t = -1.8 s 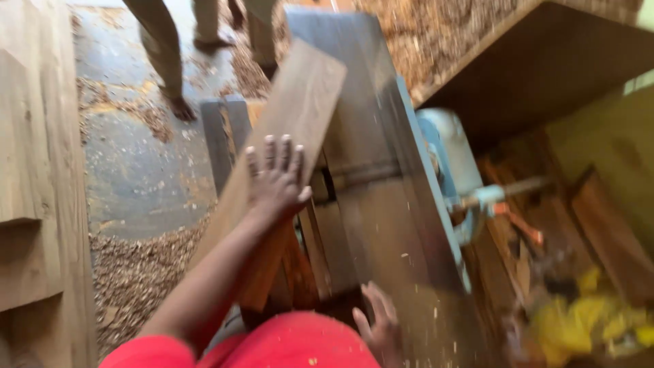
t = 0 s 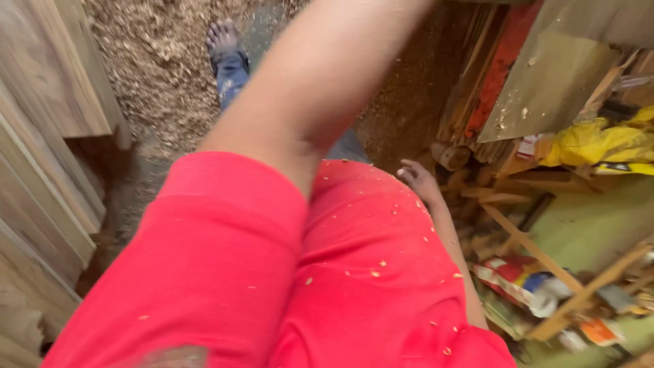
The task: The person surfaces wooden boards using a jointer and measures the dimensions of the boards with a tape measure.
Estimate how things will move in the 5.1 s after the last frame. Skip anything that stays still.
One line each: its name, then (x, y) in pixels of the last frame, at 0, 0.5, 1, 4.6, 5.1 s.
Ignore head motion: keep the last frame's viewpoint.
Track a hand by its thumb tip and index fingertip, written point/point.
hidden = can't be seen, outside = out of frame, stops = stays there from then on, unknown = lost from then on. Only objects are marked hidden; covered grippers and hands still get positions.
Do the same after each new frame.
right hand: (400, 174)/(402, 162) (407, 162)/(425, 150) (408, 159)/(431, 157) (376, 177)/(391, 170) (409, 164)/(422, 158)

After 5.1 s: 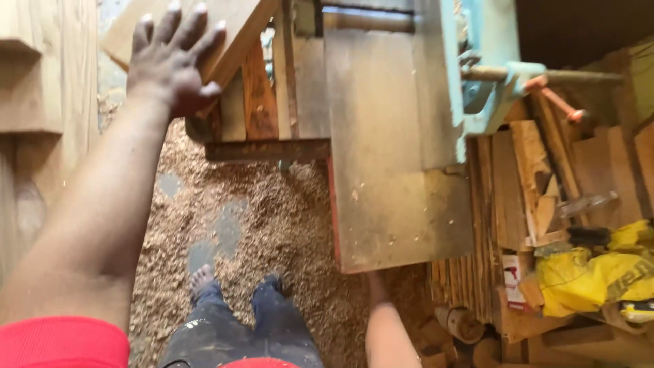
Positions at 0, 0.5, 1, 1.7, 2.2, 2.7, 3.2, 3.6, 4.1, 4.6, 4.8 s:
thick wooden board: (220, 15) outside outside (227, 0) outside outside outside outside outside outside outside
blue and white tape measure: hidden (360, 262) (419, 245) (477, 185) (377, 179) (222, 86) outside (267, 145) (283, 146) stops
left hand: (219, 82)/(219, 24) (183, 46)/outside (166, 49)/(169, 27) (145, 86)/(153, 62) (140, 101)/(74, 26) (123, 99)/(52, 4) outside/(69, 14) outside outside outside outside
right hand: (356, 239)/(371, 232) (349, 254)/(357, 249) (412, 239)/(407, 243) (457, 187)/(476, 172) (387, 175)/(392, 166) (213, 87)/(219, 75) (46, 11)/outside (250, 143)/(258, 134) (262, 151)/(262, 133) stops

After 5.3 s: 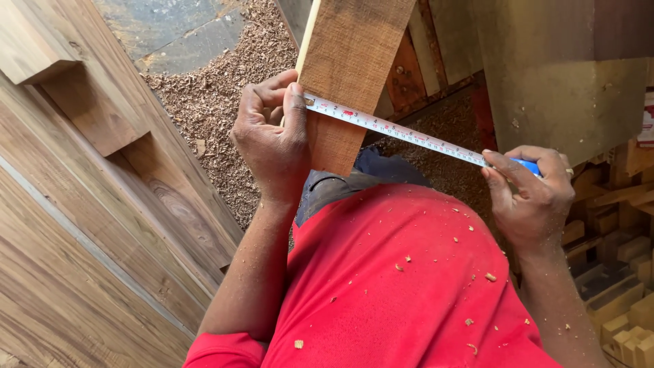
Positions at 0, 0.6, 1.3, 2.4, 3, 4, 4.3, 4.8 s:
thick wooden board: (356, 49) (361, 41) (371, 11) (316, 139) (320, 132) outside (389, 3) (394, 46)
blue and white tape measure: (524, 170) (525, 164) (531, 166) (603, 22) (605, 11) (431, 176) (465, 185) (445, 214)
left hand: (294, 86)/(293, 94) (295, 79)/(297, 92) (295, 119)/(290, 65) (248, 321)/(246, 262) (248, 318)/(245, 261) (390, 179)/(362, 96) (330, 204)/(293, 113) (387, 216)/(317, 170)
right hand: (483, 170)/(489, 159) (488, 168)/(490, 155) (491, 165)/(499, 148) (551, 35)/(551, 23) (552, 26)/(554, 11) (436, 172)/(426, 161) (467, 185)/(459, 171) (448, 215)/(437, 207)

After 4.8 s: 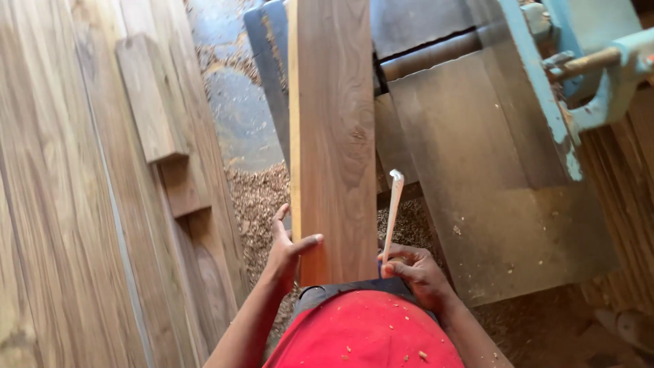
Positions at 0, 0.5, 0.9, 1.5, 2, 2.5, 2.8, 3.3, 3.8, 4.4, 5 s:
thick wooden board: (333, 128) (307, 147) (306, 151) (302, 183) (287, 201) (294, 195) (285, 180) (310, 161) (308, 149) (304, 149) (283, 168)
blue and white tape measure: (386, 267) (393, 256) (410, 254) (426, 203) (398, 200) (405, 196) (405, 195) outside outside outside (546, 248)
left hand: (318, 239)/(285, 206) (308, 250)/(296, 239) (314, 254)/(330, 238) (299, 249)/(327, 229) (283, 257)/(281, 274) (292, 245)/(291, 264) (285, 231)/(285, 249) (220, 70)/(235, 82) (203, 58)/(221, 66) (204, 57)/(223, 59) (267, 90)/(228, 74)
right hand: (387, 267)/(381, 259) (384, 258)/(380, 254) (399, 258)/(398, 255) (408, 214)/(405, 207) (383, 211)/(380, 205) (391, 207)/(384, 197) (388, 199)/(383, 193) (306, 11)/(298, 8) outside outside (529, 236)/(535, 228)

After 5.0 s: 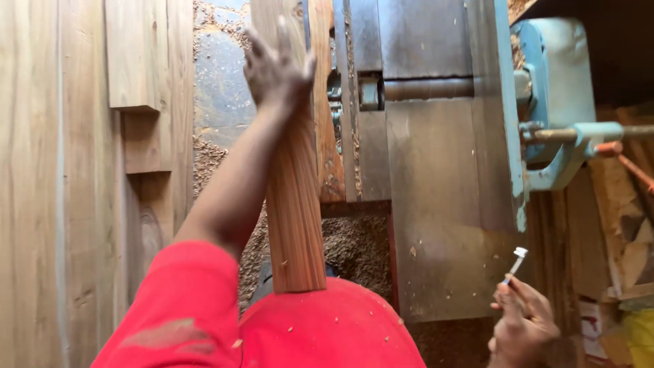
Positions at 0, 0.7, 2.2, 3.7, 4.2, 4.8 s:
thick wooden board: (292, 138) (295, 137) (300, 174) (301, 148) (301, 128) (303, 128)
blue and white tape measure: (513, 298) (325, 262) (261, 250) (412, 69) (397, 5) (417, 17)
left hand: (309, 52)/(275, 18) (319, 251)/(300, 201) (245, 241)/(256, 239) (289, 226)/(262, 209) (285, 220)/(259, 202) (285, 221)/(259, 202)
right hand: (501, 282)/(509, 277) (322, 246)/(315, 243) (267, 258)/(253, 245) (400, 85)/(394, 75) (387, 24)/(382, 17) (397, 34)/(397, 18)

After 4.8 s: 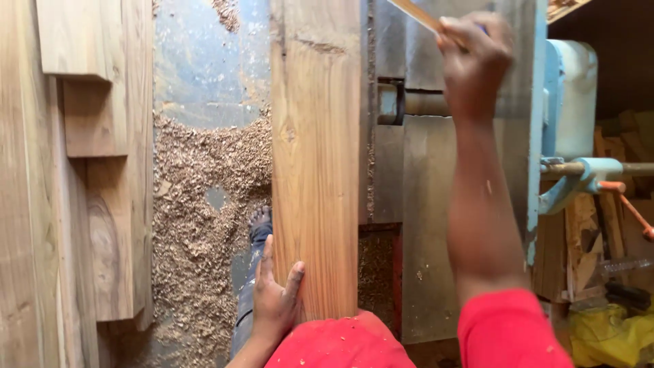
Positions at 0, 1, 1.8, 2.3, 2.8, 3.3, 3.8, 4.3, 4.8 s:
thick wooden board: (317, 148) (297, 150) (307, 182) (307, 205) (375, 278) (414, 297) (442, 247) (460, 244) (489, 279)
blue and white tape measure: (478, 33) (484, 213) stops
left hand: (302, 264)/(267, 236) (284, 244)/(265, 242) (279, 264)/(266, 250) (290, 281)/(261, 261) (331, 282)/(347, 270) (447, 334)/(415, 288) (489, 270)/(469, 237) (494, 252)/(480, 225) (489, 253)/(464, 209)
right hand: (443, 46)/(450, 29) (463, 184)/(492, 169) (345, 307)/(357, 274) (354, 338)/(350, 303) outside outside outside/(418, 354) (450, 362)/(428, 346) outside

